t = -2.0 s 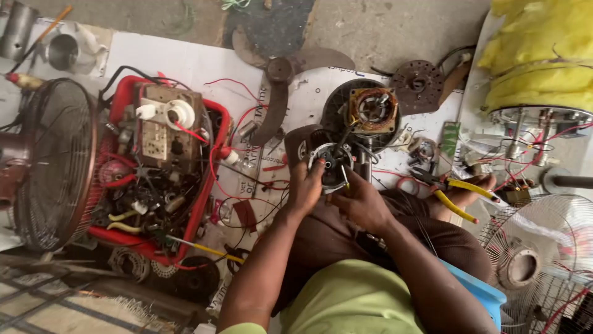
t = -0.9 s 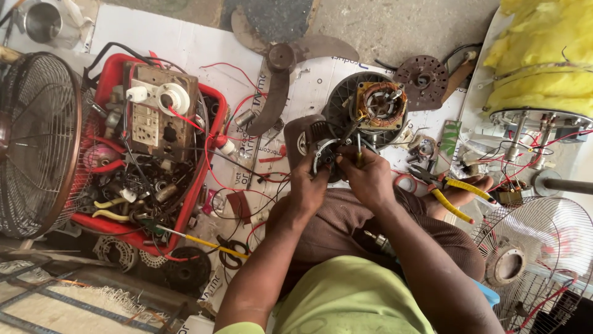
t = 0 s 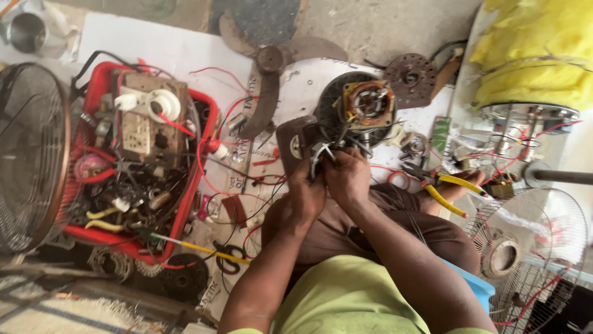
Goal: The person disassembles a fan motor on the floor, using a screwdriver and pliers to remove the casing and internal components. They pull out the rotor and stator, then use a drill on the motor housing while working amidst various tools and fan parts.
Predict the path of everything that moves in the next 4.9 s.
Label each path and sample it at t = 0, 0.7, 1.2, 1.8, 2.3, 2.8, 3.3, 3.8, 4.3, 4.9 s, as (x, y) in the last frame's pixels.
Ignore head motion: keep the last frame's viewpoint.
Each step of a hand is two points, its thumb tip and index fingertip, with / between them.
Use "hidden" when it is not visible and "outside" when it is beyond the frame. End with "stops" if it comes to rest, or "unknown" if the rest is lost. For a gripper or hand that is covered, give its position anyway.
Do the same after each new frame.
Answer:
round metal motor end cover: (322, 157) (324, 146) (326, 147) (330, 144) (338, 145) (322, 140) (311, 145) stops
small yellow screwdriver: (331, 155) (332, 147) (335, 150) (335, 147) (345, 148) (337, 142) (340, 170) (329, 159) (334, 154) (342, 152)
left hand: (322, 168)/(318, 148) (330, 164)/(331, 151) (342, 167)/(341, 151) unknown
right hand: (326, 157)/(329, 155) (334, 158)/(338, 158) (337, 158)/(341, 158) (338, 159)/(340, 157) (345, 156)/(344, 152) (337, 150)/(337, 153) (349, 179)/(348, 166) (337, 167)/(340, 157) (343, 162)/(344, 152) (343, 156)/(347, 148)

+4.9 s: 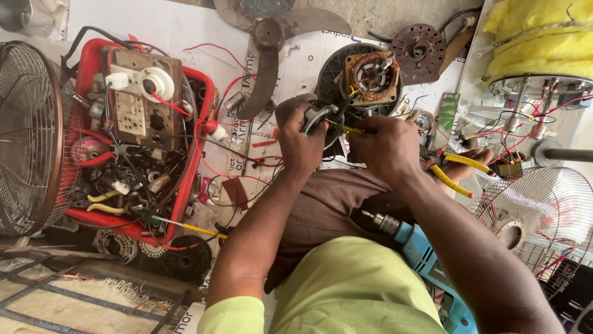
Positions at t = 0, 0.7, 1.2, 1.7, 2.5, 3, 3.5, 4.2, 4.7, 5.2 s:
right hand: (353, 134)/(358, 126) (343, 143)/(343, 130) (347, 141)/(343, 129) (343, 133)/(343, 141) (345, 141)/(347, 134) (345, 133)/(349, 138) (348, 128)/(348, 136) (346, 141)/(350, 128) (343, 137)/(350, 125) (349, 137)/(351, 125)

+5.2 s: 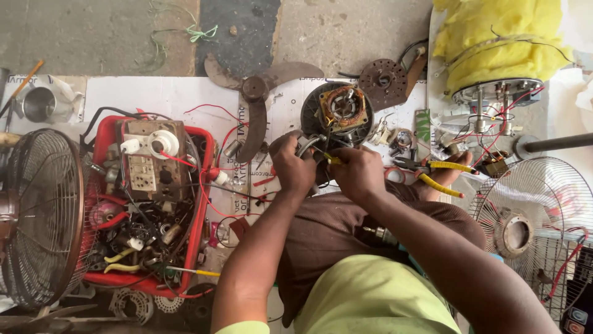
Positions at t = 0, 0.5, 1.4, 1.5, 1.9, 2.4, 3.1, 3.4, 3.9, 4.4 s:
round metal motor end cover: (310, 146) (309, 147) (310, 149) (310, 148) (310, 150) (311, 154) (308, 154) stops
small yellow screwdriver: (333, 159) (326, 156) (327, 160) (331, 160) (329, 161) (326, 160) (327, 158) (320, 163) (324, 163) (323, 158)
left hand: (307, 148)/(301, 136) (306, 150)/(299, 134) (309, 152)/(303, 137) (314, 155)/(308, 137) (303, 129)/(305, 136) (305, 133)/(309, 137) (303, 132)/(305, 138) (301, 134)/(302, 137) (300, 130)/(301, 141) (300, 138)/(299, 145)
right hand: (331, 163)/(332, 152) (330, 159)/(334, 153) (325, 161)/(325, 159) (329, 167)/(329, 153) (335, 152)/(328, 156) (330, 161)/(327, 158) (328, 154)/(324, 157) (318, 163)/(317, 158) (326, 152)/(323, 155) (323, 158)/(319, 157)

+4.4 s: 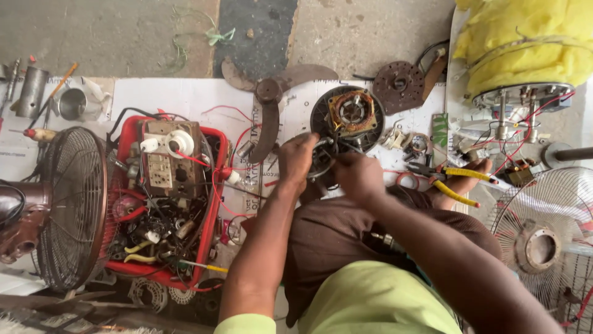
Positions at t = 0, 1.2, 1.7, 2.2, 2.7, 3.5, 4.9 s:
small yellow screwdriver: (336, 159) (325, 176) (322, 171) (316, 172) (324, 175) (317, 171) (316, 170)
left hand: (315, 138)/(315, 145) (314, 130)/(317, 133) (311, 131)/(314, 134) (308, 134)/(313, 135) (301, 134)/(307, 135) stops
right hand: (336, 159)/(333, 158) (325, 179)/(325, 171) (325, 170)/(327, 177) (320, 182)/(319, 173) (322, 182)/(321, 171) (327, 182)/(320, 168) (321, 181)/(315, 172)

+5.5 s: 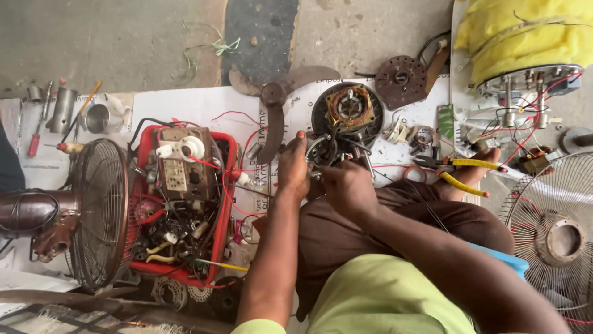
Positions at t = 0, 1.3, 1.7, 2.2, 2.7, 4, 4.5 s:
small yellow screwdriver: (318, 167) (340, 170) (357, 147) (328, 139) (313, 147) (311, 139) (413, 177)
left hand: (300, 134)/(308, 135) (303, 127)/(313, 135) (311, 161)/(310, 146) (318, 160)/(315, 147) (321, 161)/(318, 151) (318, 162)/(315, 152) (297, 149)/(286, 136)
right hand: (326, 177)/(322, 165) (338, 178)/(338, 165) (359, 156)/(359, 143) (330, 142)/(326, 124) (314, 147)/(308, 138) (317, 147)/(308, 122) (415, 184)/(412, 174)

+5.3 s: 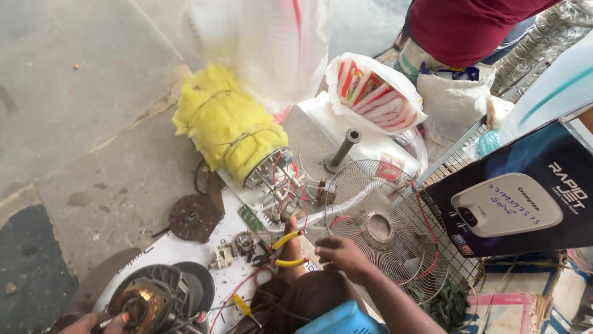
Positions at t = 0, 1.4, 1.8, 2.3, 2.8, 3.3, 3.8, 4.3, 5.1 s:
copper-wound fan motor with black housing: (139, 306) (131, 319) (136, 332) outside outside outside outside (150, 328) outside
left hand: (105, 317)/(95, 313) (155, 330)/(106, 317) (160, 333)/(109, 326) outside/(113, 333) outside/(117, 325) outside/(117, 327) outside/(117, 327) outside/(116, 325) outside/(115, 329)
right hand: (319, 248)/(318, 243) (206, 297)/(201, 282) (151, 323)/(133, 319) outside outside outside outside outside (298, 269)/(290, 261)

